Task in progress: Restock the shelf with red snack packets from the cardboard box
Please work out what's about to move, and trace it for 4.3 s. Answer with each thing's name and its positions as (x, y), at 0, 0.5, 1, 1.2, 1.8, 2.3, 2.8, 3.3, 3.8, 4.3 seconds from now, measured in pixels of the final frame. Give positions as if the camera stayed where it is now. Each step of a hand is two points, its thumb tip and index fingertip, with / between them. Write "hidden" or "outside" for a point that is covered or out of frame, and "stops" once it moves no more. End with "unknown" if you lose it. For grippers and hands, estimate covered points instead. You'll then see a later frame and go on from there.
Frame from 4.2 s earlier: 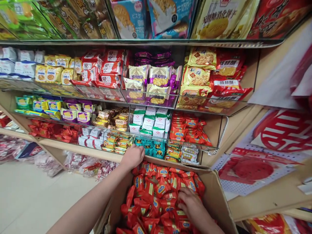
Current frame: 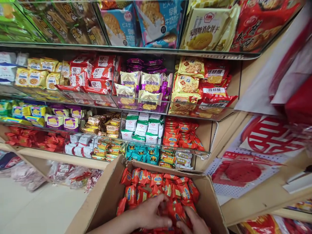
red snack packet: (176, 211) (172, 192) (171, 196) (171, 205) (192, 132) (186, 130) (185, 130) hidden hidden hidden
left hand: (171, 231)/(171, 209) (166, 189)/(168, 195) (167, 189)/(168, 190) (171, 197)/(166, 194) (169, 200)/(165, 202) (163, 216)/(165, 212) (161, 225)/(163, 220) outside/(168, 233) outside/(164, 230) (169, 216)/(169, 200)

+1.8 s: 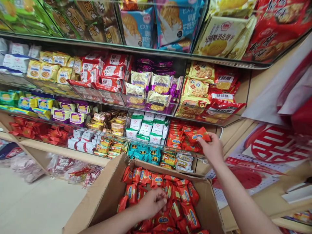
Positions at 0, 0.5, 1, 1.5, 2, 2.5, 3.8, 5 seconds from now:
red snack packet: (197, 135) (190, 132) (189, 132) hidden hidden hidden hidden hidden
red snack packet: hidden hidden hidden hidden hidden (171, 214) (197, 152) (190, 137)
left hand: (170, 200)/(166, 202) (163, 216)/(165, 212) (160, 224)/(163, 220) outside/(167, 233) outside/(164, 230) (170, 216)/(170, 200) (167, 193)/(162, 195) (162, 221)/(165, 221)
right hand: (198, 137)/(204, 134) (187, 133)/(192, 132) (189, 133)/(192, 128) (191, 134)/(190, 132) (164, 230)/(162, 215) (173, 209)/(171, 205) (199, 158)/(201, 150) (190, 136)/(195, 128)

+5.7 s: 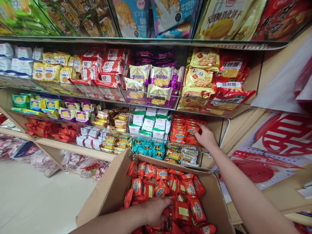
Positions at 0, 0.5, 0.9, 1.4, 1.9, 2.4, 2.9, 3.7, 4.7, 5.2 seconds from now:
red snack packet: hidden (166, 204) (171, 191) (175, 192) (172, 187) (171, 189) (202, 142) (195, 132) stops
left hand: (166, 222)/(174, 205) (168, 200)/(172, 192) (171, 185)/(167, 176) (169, 180)/(168, 184) (171, 190)/(171, 175) (174, 191)/(172, 175) (172, 184)/(169, 177) (172, 212)/(173, 207) (170, 214)/(171, 212) unknown
right hand: (195, 130)/(196, 122) (198, 127)/(202, 122) (177, 183)/(175, 183) (181, 185)/(177, 190) (177, 195)/(176, 186) (175, 194)/(177, 183) (204, 148)/(207, 142) (199, 134)/(197, 126) (194, 133)/(191, 126) (180, 183)/(175, 180)

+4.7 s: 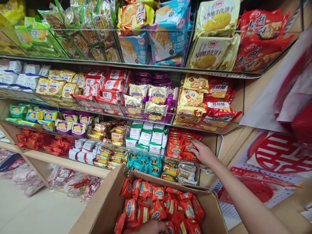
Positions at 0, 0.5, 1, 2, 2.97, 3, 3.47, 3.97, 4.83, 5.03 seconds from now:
red snack packet: hidden hidden (178, 232) (163, 203) (196, 150) (196, 150) (193, 151) stops
right hand: (191, 148)/(188, 140) (179, 205)/(173, 202) unknown

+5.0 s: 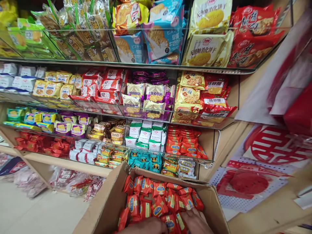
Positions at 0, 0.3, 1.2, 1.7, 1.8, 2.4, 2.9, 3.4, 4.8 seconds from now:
red snack packet: hidden (179, 208) (176, 202) (176, 204) (175, 206) (212, 173) (198, 134) (195, 134) hidden
left hand: outside (176, 232)/(174, 198) (170, 197)/(170, 185) (172, 203)/(172, 193) (175, 210)/(174, 201) (175, 219)/(172, 215) (173, 232)/(174, 229) outside outside
right hand: (184, 230)/(179, 219) (184, 216)/(179, 207) (187, 214)/(184, 209) (181, 215)/(182, 201) (181, 214)/(182, 198) (217, 183)/(221, 175) (199, 131)/(199, 130) (195, 132)/(194, 130) (200, 139)/(197, 141)

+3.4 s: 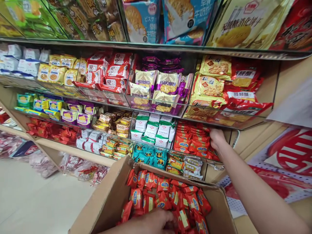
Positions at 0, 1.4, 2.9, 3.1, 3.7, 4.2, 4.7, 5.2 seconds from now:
red snack packet: hidden hidden (164, 231) (176, 215) (179, 208) (193, 203) (182, 204) (228, 176)
left hand: outside/(177, 231) outside (170, 221)/(173, 216) (179, 199)/(175, 192) (172, 193)/(171, 200) (175, 193)/(172, 196) (179, 203)/(179, 196) (179, 202)/(179, 200)
right hand: (207, 129)/(206, 126) (213, 137)/(209, 138) outside/(181, 222) (181, 211)/(177, 206) (194, 207)/(189, 208) (201, 214)/(198, 209) (192, 211)/(192, 201) (227, 186)/(236, 178)

